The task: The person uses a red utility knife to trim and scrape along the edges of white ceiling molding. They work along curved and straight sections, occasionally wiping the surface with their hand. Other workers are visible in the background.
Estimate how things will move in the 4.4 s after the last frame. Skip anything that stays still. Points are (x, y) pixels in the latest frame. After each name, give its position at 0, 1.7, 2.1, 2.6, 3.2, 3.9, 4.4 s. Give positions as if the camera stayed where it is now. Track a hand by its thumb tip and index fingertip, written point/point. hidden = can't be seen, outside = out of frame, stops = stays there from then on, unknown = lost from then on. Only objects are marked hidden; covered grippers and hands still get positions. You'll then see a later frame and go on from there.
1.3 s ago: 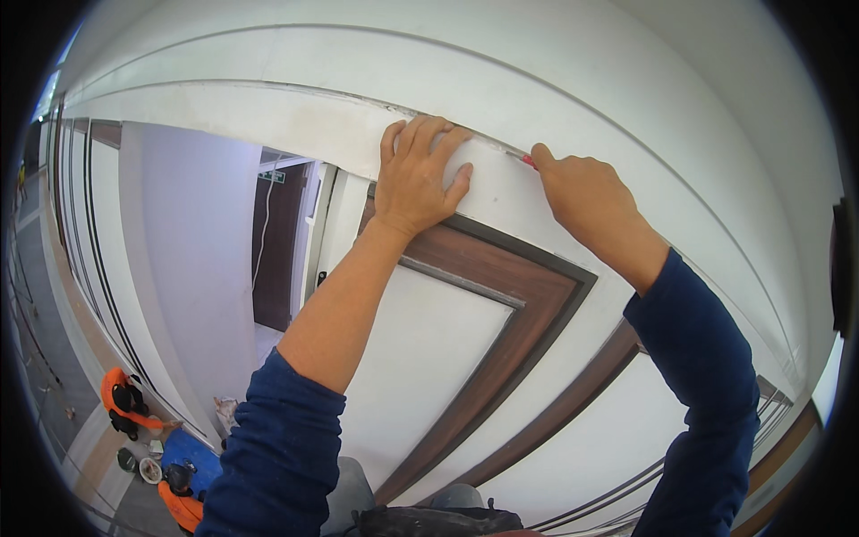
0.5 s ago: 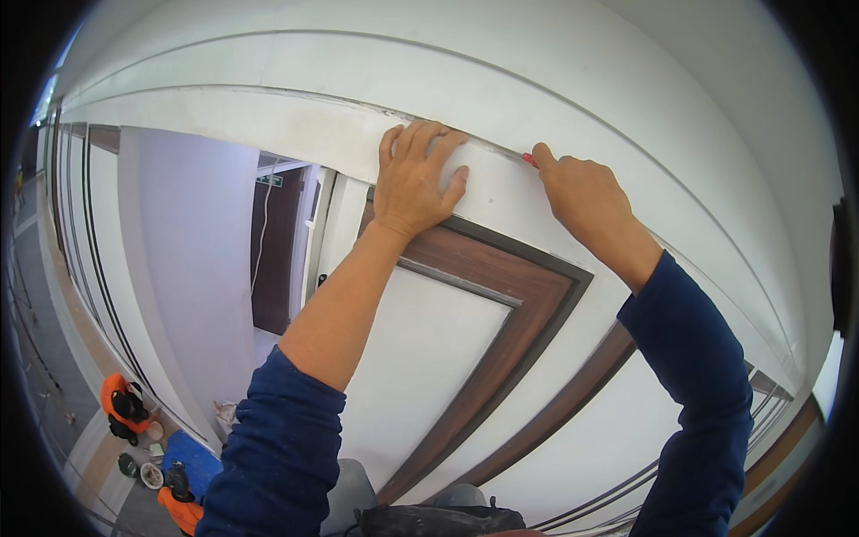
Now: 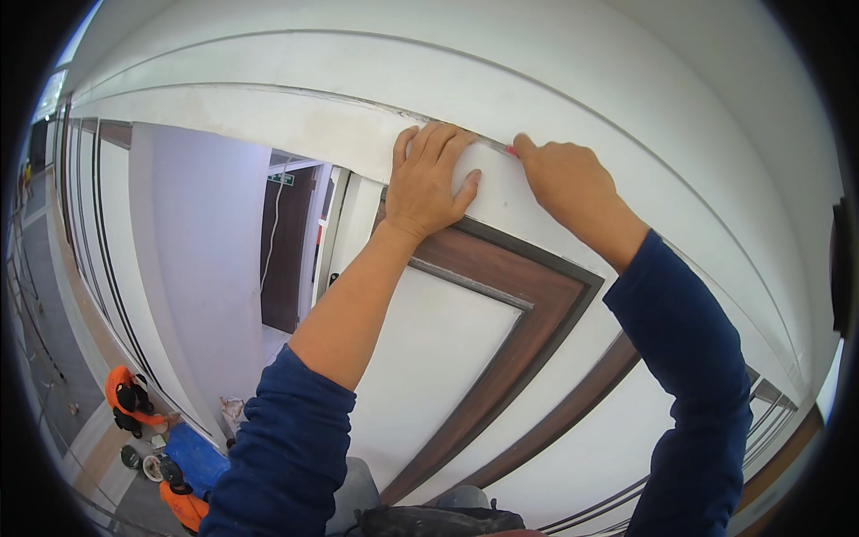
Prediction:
red utility knife: (513, 150) (589, 188) (589, 193) (583, 187) (575, 191) (598, 201) (578, 186)
left hand: (471, 173)/(469, 137) (464, 173)/(466, 139) (465, 171)/(467, 139) (529, 195)/(538, 170) (545, 186)/(543, 171) (530, 184)/(538, 162) (464, 149)/(457, 121)
right hand: (541, 168)/(540, 159) (604, 206)/(608, 201) (594, 203)/(601, 198) (607, 190)/(600, 182) (595, 205)/(596, 194) (599, 210)/(607, 202) (585, 198)/(591, 191)

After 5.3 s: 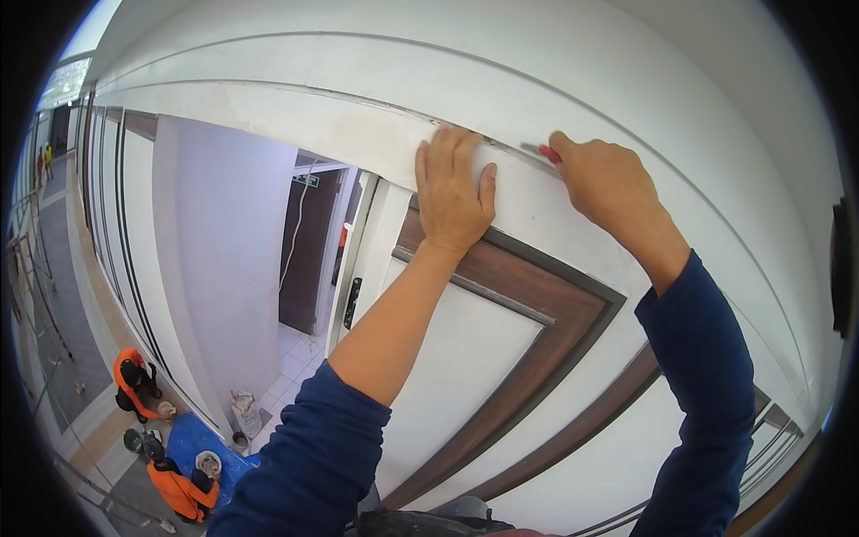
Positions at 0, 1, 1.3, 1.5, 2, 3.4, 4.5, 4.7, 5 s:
red utility knife: (549, 153) (454, 121) (456, 128) (450, 125) (466, 129) (634, 168) (570, 175) (582, 182) (559, 168)
left hand: (487, 169)/(472, 136) (475, 165)/(426, 133) (474, 165)/(424, 130) (473, 161)/(425, 126) (470, 159)/(426, 124) (535, 260)/(561, 239) (459, 140)/(431, 105) stops
right hand: (563, 163)/(561, 154) (484, 145)/(480, 124) (483, 153)/(477, 133) (477, 149)/(473, 131) (496, 140)/(494, 130) (634, 177)/(642, 157) (590, 186)/(593, 181) (591, 191)/(598, 184) (590, 179)/(589, 169)

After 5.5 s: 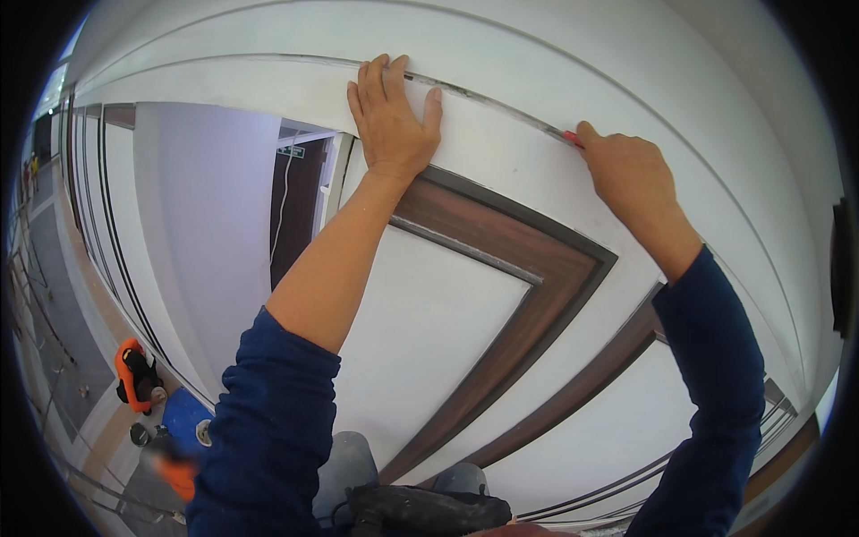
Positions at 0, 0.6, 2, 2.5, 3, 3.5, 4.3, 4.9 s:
red utility knife: (572, 137) (629, 147) (524, 109) (492, 96) (500, 91) (486, 101) (497, 102) (484, 89)
left hand: (435, 94)/(405, 59) (429, 95)/(406, 62) (432, 102)/(431, 83) (428, 96)/(423, 77) (414, 91)/(407, 70) (423, 97)/(415, 78) (416, 92)/(407, 74) (404, 90)/(395, 72)
right hand: (589, 148)/(594, 140) (632, 164)/(640, 158) (554, 129)/(554, 119) (514, 105)/(515, 100) (523, 99)/(532, 97) (520, 113)/(515, 105) (532, 116)/(525, 105) (518, 102)/(516, 95)

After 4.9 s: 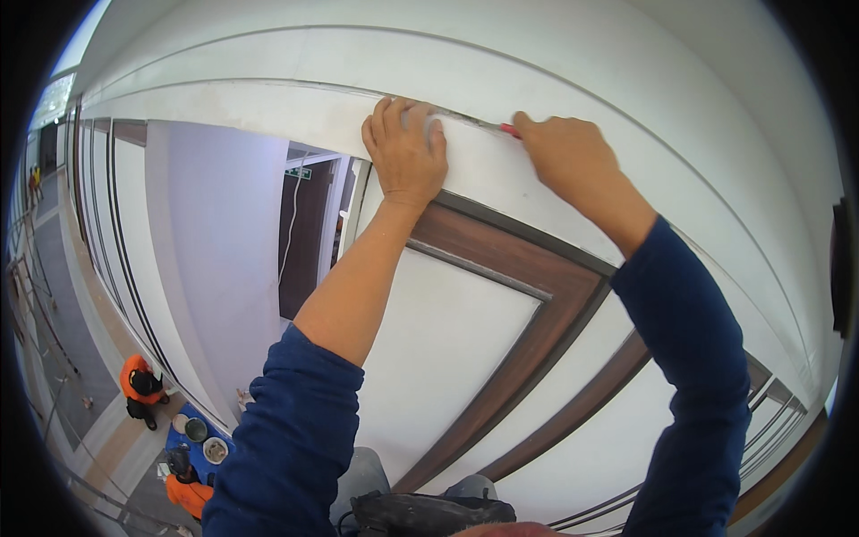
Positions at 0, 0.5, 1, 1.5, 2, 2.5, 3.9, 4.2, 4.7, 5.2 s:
red utility knife: (509, 129) (525, 142) (548, 149) (526, 142) (698, 250) (671, 333) (667, 333) (667, 329) (628, 228) (590, 166)
left hand: (435, 126)/(427, 109) (434, 125)/(426, 107) (434, 124)/(426, 108) (438, 125)/(431, 107) (442, 132)/(451, 113) (508, 184)/(517, 147) (540, 242)/(556, 209) (543, 180)/(551, 158) (541, 169)/(546, 141) (536, 159)/(537, 141)
right hand: (540, 142)/(537, 135) (555, 152)/(550, 142) (570, 161)/(568, 153) (558, 157)/(555, 148) (703, 257)/(709, 253) (671, 330)/(679, 320) (663, 333)/(677, 326) (664, 327)/(677, 320) (629, 237)/(637, 221) (608, 179)/(605, 160)

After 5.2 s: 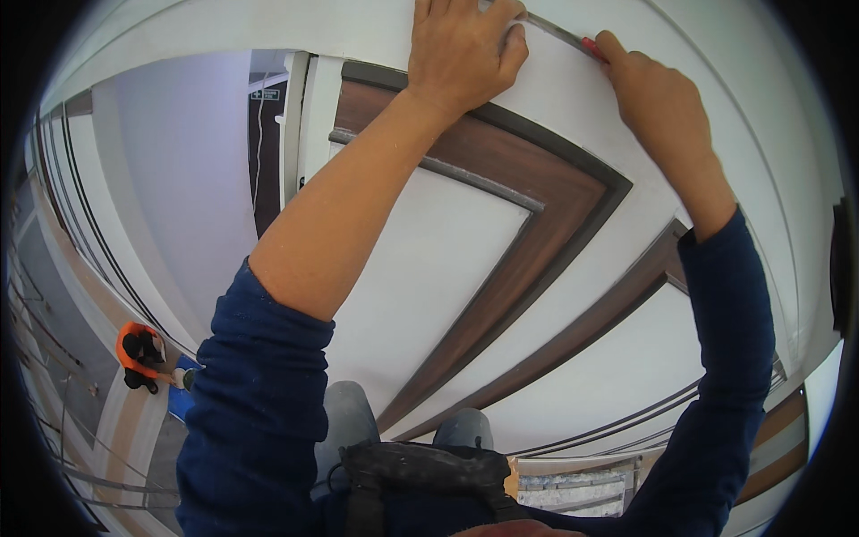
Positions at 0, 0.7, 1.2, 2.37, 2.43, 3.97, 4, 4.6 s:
red utility knife: (591, 47) (558, 25) (556, 26) (546, 15) (526, 6) (725, 193) (726, 194) (727, 183)
left hand: (516, 28)/(517, 4) (483, 11)/outside (480, 10)/outside (453, 3)/outside (458, 3)/outside (469, 50)/(466, 10) (471, 49)/(467, 11) (531, 74)/(549, 42)
right hand: (615, 65)/(610, 42) (601, 42)/(579, 15) (598, 45)/(582, 19) (578, 28)/(572, 12) (571, 25)/(562, 9) (724, 195)/(731, 184) (726, 198)/(734, 187) (724, 184)/(733, 175)

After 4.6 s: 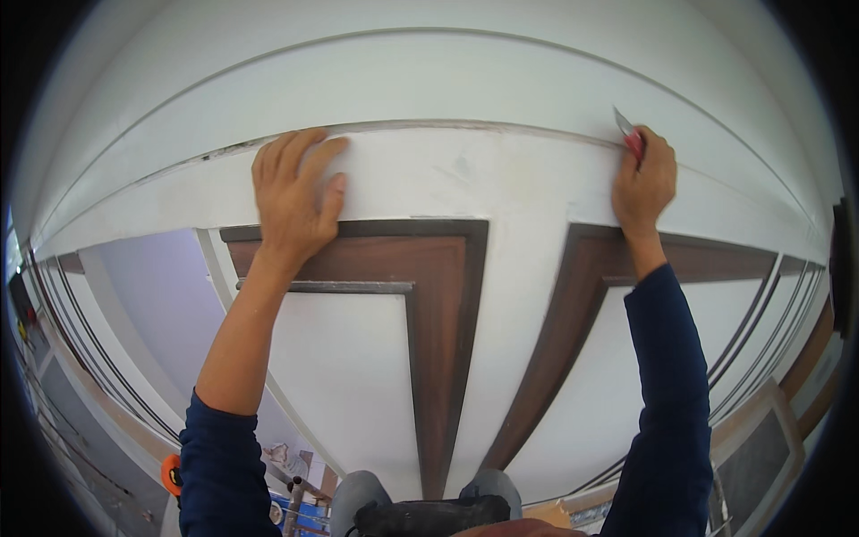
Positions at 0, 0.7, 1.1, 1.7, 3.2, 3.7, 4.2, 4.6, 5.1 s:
red utility knife: (634, 142) (643, 135) (643, 135) (625, 123) (608, 212) (616, 217) (589, 209) (446, 158) (493, 151)
left hand: (341, 177)/(339, 139) (575, 196)/(591, 151) (302, 171)/(304, 130) (311, 159)/(313, 126) (301, 143)/(294, 118) unknown
right hand: (631, 145)/(634, 129) (635, 139)/(644, 125) (636, 138)/(645, 124) (621, 136)/(631, 126) (604, 215)/(608, 207) (614, 212)/(616, 210) (585, 214)/(592, 205) (471, 160)/(471, 151) (493, 144)/(489, 118)

